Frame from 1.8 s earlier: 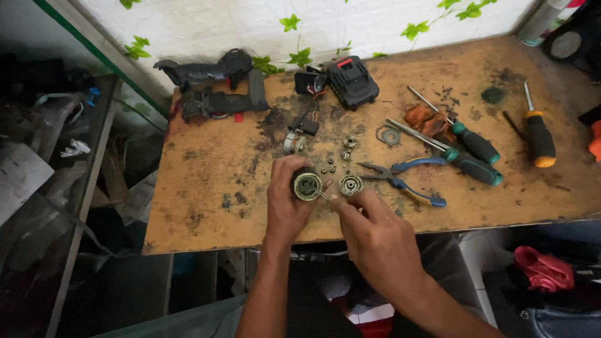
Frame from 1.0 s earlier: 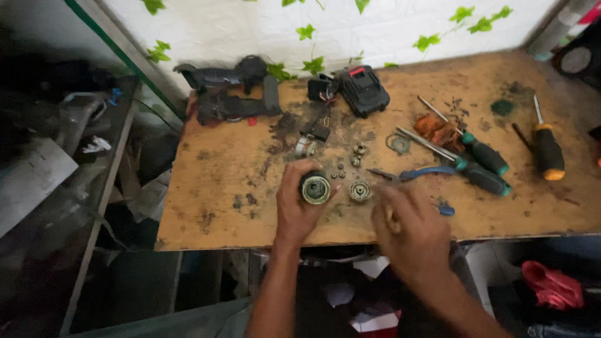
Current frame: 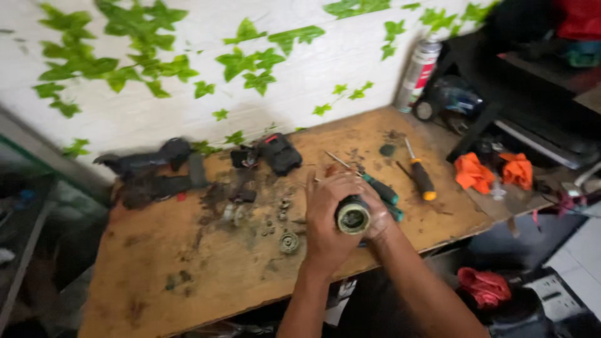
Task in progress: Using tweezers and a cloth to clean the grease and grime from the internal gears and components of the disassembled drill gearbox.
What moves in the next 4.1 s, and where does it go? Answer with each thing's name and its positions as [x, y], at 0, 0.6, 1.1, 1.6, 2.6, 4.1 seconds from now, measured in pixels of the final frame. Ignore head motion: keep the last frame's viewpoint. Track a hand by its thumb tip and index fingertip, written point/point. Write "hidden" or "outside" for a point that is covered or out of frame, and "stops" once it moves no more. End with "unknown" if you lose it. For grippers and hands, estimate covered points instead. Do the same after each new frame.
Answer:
cylindrical drill gearbox housing: [353, 217] [369, 210] [361, 209] [357, 201] [381, 205] [376, 191]
left hand: [374, 207]/[363, 192] [401, 209]/[385, 191] [397, 208]/[381, 190] [399, 205]/[379, 185] [413, 210]/[400, 184] [406, 195]/[392, 188]
right hand: [336, 203]/[335, 188] [378, 184]/[354, 172] [378, 173]/[351, 170] [379, 180]/[349, 176] [400, 188]/[374, 188] [385, 174]/[360, 169]

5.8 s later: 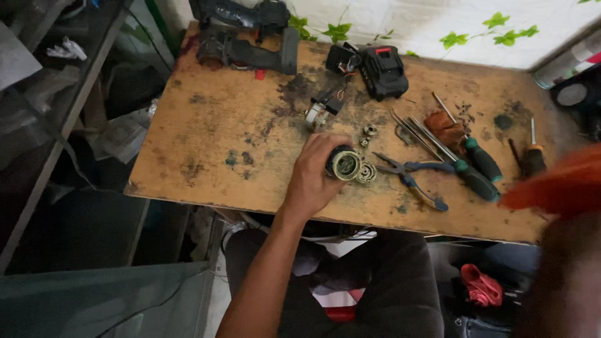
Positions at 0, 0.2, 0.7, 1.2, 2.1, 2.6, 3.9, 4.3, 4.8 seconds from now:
cylindrical drill gearbox housing: [345, 164] [353, 166] [375, 158] [346, 167] [354, 168] [353, 166] [357, 171] [357, 170] [348, 163]
clean bright orange cloth: [559, 186] [399, 191] [384, 182] [497, 186] outside outside stops
grease-stained orange rag: [444, 129] [444, 129] [444, 129] [444, 129] [444, 129] [471, 129] [377, 165] [367, 167] [359, 160]
left hand: [350, 175]/[353, 148] [361, 172]/[362, 145] [386, 175]/[382, 149] [360, 174]/[355, 152] [366, 173]/[363, 151] [365, 178]/[363, 152] [372, 179]/[369, 158] [363, 177]/[370, 159] [358, 167]/[357, 154]
right hand: [595, 194]/[585, 201] [432, 174]/[443, 178] [390, 175]/[392, 171] [574, 161]/[527, 162] outside [490, 129]/[492, 125] [386, 170]/[393, 168] [370, 180]/[368, 169] [359, 175]/[368, 169]

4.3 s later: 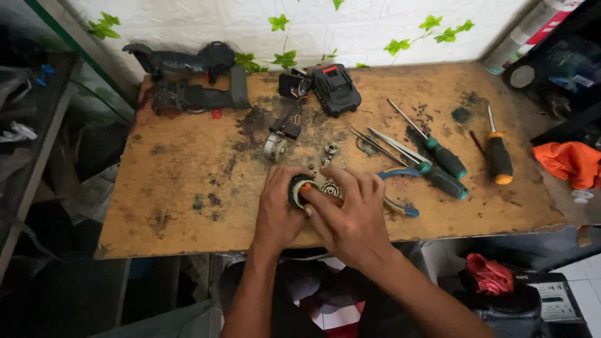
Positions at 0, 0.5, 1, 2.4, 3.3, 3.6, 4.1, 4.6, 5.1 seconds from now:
cylindrical drill gearbox housing: [301, 192] [292, 186] [297, 187] [289, 185] [289, 186] [290, 186] [292, 188] [297, 186] [298, 187]
grease-stained orange rag: [306, 189] [309, 184] [320, 213] [326, 208] [324, 208] [324, 209] [310, 217] [299, 217] [296, 225]
long screwdriver with green and black handle: [433, 174] [433, 174] [433, 174] [433, 174] [446, 171] [442, 166] [426, 171] [397, 207] [342, 232]
left hand: [310, 196]/[311, 179] [304, 187]/[298, 176] [309, 189]/[303, 176] [301, 187]/[296, 169] [305, 188]/[294, 172] [303, 188]/[295, 172] [308, 187]/[298, 174] [307, 186]/[301, 172] [306, 182]/[301, 174]
right hand: [308, 203]/[304, 192] [299, 200]/[303, 193] [414, 159]/[413, 152] [486, 142]/[501, 137] [435, 147]/[431, 142] [428, 181]/[430, 166] [431, 178]/[426, 154] [428, 196]/[424, 177] [405, 214]/[368, 198]

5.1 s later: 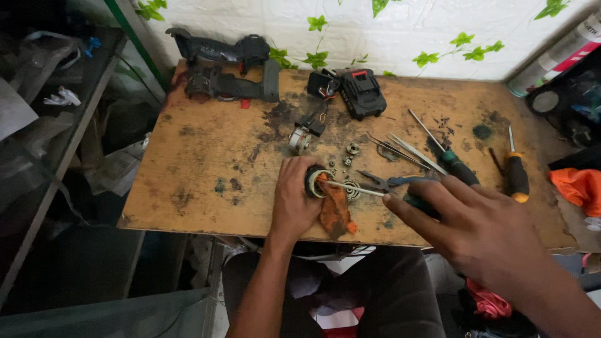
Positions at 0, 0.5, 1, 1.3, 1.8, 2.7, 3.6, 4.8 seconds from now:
cylindrical drill gearbox housing: [319, 181] [321, 184] [320, 182] [322, 184] [322, 185] [319, 184] [325, 188] [305, 186]
long screwdriver with green and black handle: [411, 200] [384, 205] [393, 224] [396, 228] [394, 202] [403, 215] [393, 215] [364, 221]
left hand: [329, 178]/[324, 170] [325, 188]/[327, 171] [323, 184]/[327, 171] [330, 186]/[329, 172] [333, 182]/[330, 171] [328, 184]/[327, 172] [327, 191]/[332, 177] [326, 195]/[311, 171]
right hand: [425, 217]/[391, 198] [422, 233]/[386, 202] [410, 250]/[381, 210] [421, 261]/[380, 214] [411, 217]/[385, 195] [428, 240]/[386, 198] [412, 236]/[379, 199] [375, 223]/[351, 216]

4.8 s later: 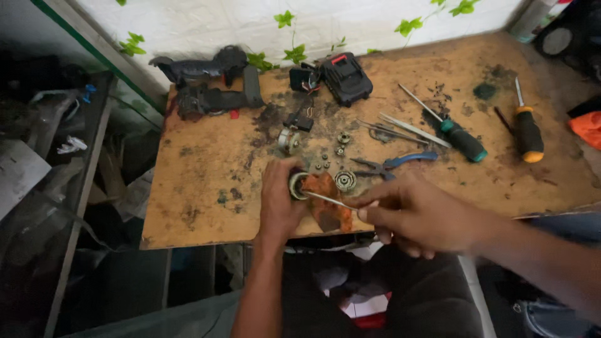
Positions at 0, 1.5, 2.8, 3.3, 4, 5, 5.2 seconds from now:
cylindrical drill gearbox housing: [300, 185] [295, 188] [296, 193] [303, 196] [285, 191] [319, 150] [344, 121]
grease-stained orange rag: [328, 199] [324, 197] [326, 199] [329, 200] [312, 205] [446, 94] [442, 110]
long screwdriver with green and black handle: [362, 210] [361, 225] [376, 221] [366, 220] [324, 208] [461, 101] [463, 103]
left hand: [321, 191]/[302, 170] [312, 192]/[302, 175] [311, 199]/[304, 181] [313, 199]/[307, 186] [304, 186]/[290, 178] [333, 144]/[327, 135] [368, 110]/[352, 99]
right hand: [362, 214]/[341, 209] [353, 224]/[334, 215] [382, 243]/[348, 214] [380, 240]/[352, 220] [317, 223]/[316, 189] [457, 101]/[472, 94] [449, 104]/[467, 96]

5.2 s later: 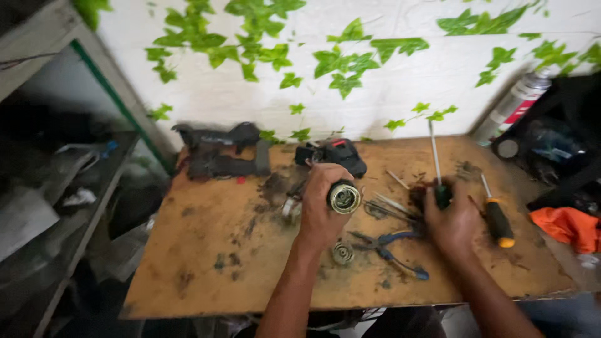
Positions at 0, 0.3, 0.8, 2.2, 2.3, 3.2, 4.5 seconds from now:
cylindrical drill gearbox housing: [344, 197] [353, 183] [356, 193] [372, 204] [372, 204] [366, 197] [309, 172]
long screwdriver with green and black handle: [440, 192] [419, 198] [406, 205] [429, 204] stops
left hand: [364, 189]/[352, 180] [373, 176]/[359, 166] [367, 187]/[366, 175] [398, 203]/[379, 179] [396, 198]/[378, 178] [387, 188]/[374, 172] [341, 170]/[309, 155]
right hand: [426, 188]/[440, 182] [406, 196]/[415, 187] [396, 208]/[407, 197] [369, 160]/[355, 167] [372, 163]/[357, 170] [372, 192]/[356, 180] [349, 209]/[345, 200]

